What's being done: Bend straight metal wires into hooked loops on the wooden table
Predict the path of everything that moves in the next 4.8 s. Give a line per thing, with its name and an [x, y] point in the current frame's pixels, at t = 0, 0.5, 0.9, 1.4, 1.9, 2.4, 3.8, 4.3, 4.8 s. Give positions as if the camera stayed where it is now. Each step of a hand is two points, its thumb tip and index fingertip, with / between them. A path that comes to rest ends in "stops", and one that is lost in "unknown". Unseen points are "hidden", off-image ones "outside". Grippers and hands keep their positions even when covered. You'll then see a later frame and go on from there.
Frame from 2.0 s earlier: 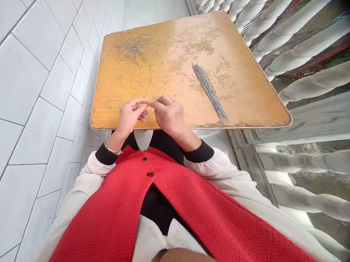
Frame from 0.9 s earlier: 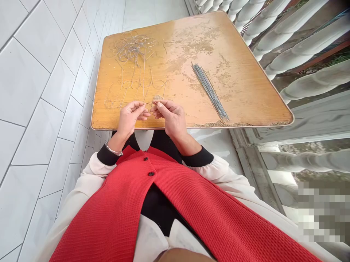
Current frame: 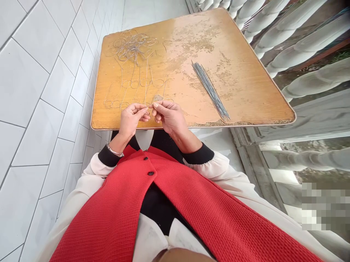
thin metal wire with hooked end: [146, 89] [143, 89] [146, 95] [146, 94] [164, 94] [178, 98] [169, 94] stops
left hand: [148, 107]/[145, 109] [147, 106]/[144, 108] [148, 106]/[145, 107] [150, 104]/[147, 108] [161, 102]/[160, 105] [164, 93]/[166, 95] [156, 121]/[156, 111] [173, 122]/[175, 108] [158, 112]/[161, 104]
right hand: [149, 101]/[150, 109] [157, 95]/[151, 108] [152, 105]/[152, 111] [152, 105]/[153, 110] [174, 111]/[173, 109] [183, 107]/[179, 103] [214, 105]/[219, 104] [224, 104]/[222, 104] [224, 103]/[222, 104]

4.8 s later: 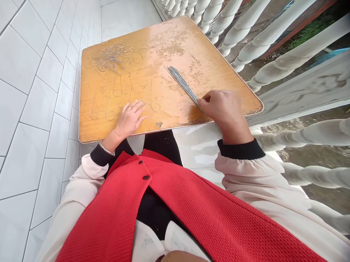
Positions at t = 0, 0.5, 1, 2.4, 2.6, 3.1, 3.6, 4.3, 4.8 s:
left hand: [144, 117]/[146, 109] [153, 113]/[151, 104] [153, 111]/[153, 106] [151, 110]/[153, 108] [150, 111]/[154, 102] [152, 111]/[153, 106] [149, 109]/[150, 103] [151, 111]/[152, 106] [152, 112]/[152, 106]
right hand: [202, 101]/[201, 102] [155, 111]/[150, 104] [155, 109]/[151, 107] [160, 111]/[160, 110] [162, 111]/[159, 102] [156, 110]/[152, 105] [155, 110]/[152, 103] [156, 111]/[149, 107] [163, 112]/[157, 112]

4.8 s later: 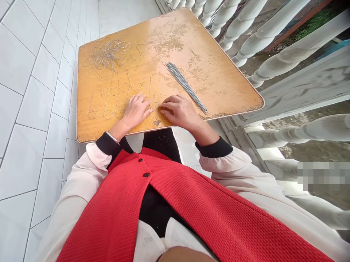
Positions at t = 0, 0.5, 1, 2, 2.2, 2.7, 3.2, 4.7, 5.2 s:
thin metal wire with hooked end: [150, 90] [150, 91] [151, 90] [146, 90] [143, 94] stops
thin silver metal wire: hidden hidden hidden [181, 80] [181, 80] [181, 75] [120, 91] [109, 92] [112, 83]
left hand: [150, 110]/[151, 104] [149, 109]/[149, 101] [151, 111]/[150, 106] [157, 118]/[159, 106] [155, 118]/[156, 106] [146, 109]/[148, 103] [127, 93]/[128, 100] [119, 99]/[124, 103] [124, 102]/[124, 106]
right hand: [161, 109]/[155, 109] [159, 110]/[153, 108] [155, 113]/[149, 110] [189, 91]/[190, 93] [190, 89]/[190, 91] [195, 81]/[195, 86] [133, 113]/[140, 115] [141, 102]/[142, 103] [141, 94]/[142, 110]

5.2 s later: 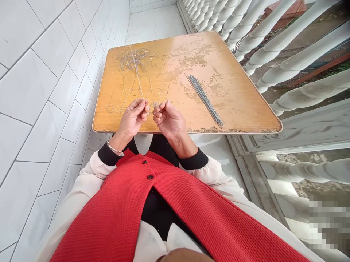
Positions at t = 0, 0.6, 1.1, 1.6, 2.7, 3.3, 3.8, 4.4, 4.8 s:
thin silver metal wire: [139, 80] [131, 80] [151, 88] [139, 86] [147, 87] [141, 88] [146, 87] [149, 91] [150, 90]
left hand: [144, 100]/[145, 104] [141, 98]/[142, 104] [150, 103]/[145, 112] [144, 104]/[142, 112] [144, 106]/[142, 114] [142, 104]/[142, 111] [145, 105]/[143, 113] stops
right hand: [163, 95]/[161, 111] [162, 94]/[161, 109] [155, 98]/[157, 112] [153, 101]/[153, 104] [149, 109]/[145, 112] [151, 110]/[150, 107] [153, 111]/[147, 107] [154, 109]/[143, 109] [152, 110]/[143, 108]

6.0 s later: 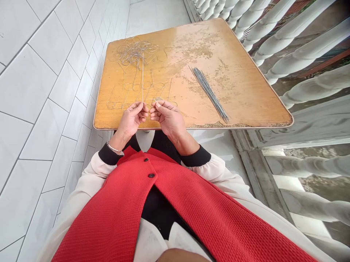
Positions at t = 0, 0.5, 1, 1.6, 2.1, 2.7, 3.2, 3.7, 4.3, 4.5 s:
thin silver metal wire: [143, 84] [149, 85] [150, 85] [150, 85] [148, 83] [147, 84] [150, 82] [154, 82] [160, 80] [157, 81]
left hand: [145, 102]/[144, 107] [147, 103]/[146, 109] [147, 104]/[146, 109] [145, 107]/[144, 109] [148, 103]/[145, 109] [148, 103]/[147, 107] [152, 101]/[151, 105] [155, 101]/[153, 105] [161, 99]/[158, 103] [159, 99]/[158, 103]
right hand: [153, 100]/[153, 107] [151, 101]/[152, 108] [147, 105]/[147, 104] [152, 105]/[145, 107] [150, 104]/[144, 102] [149, 107]/[150, 106] [154, 102]/[152, 104] [161, 99]/[159, 104] [155, 107]/[157, 96] [156, 107]/[157, 97]

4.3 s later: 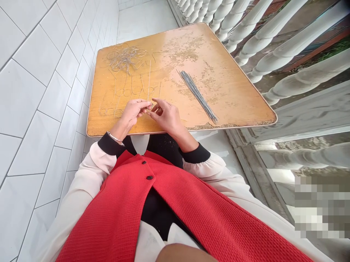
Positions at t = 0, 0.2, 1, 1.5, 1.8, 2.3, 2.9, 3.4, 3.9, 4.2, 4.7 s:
thin silver metal wire: [149, 86] [146, 87] [151, 88] [151, 88] [150, 90] [150, 96] [151, 97] [150, 97] [151, 95] [151, 95] [154, 90]
right hand: [146, 112]/[148, 100] [148, 112]/[148, 101] [150, 106]/[155, 110] [152, 106]/[155, 109] [153, 105]/[156, 109] [153, 104]/[156, 106] [155, 105]/[153, 104] [157, 105]/[150, 106] [155, 103]/[149, 104] [155, 101]/[157, 98] [157, 105]/[157, 106]

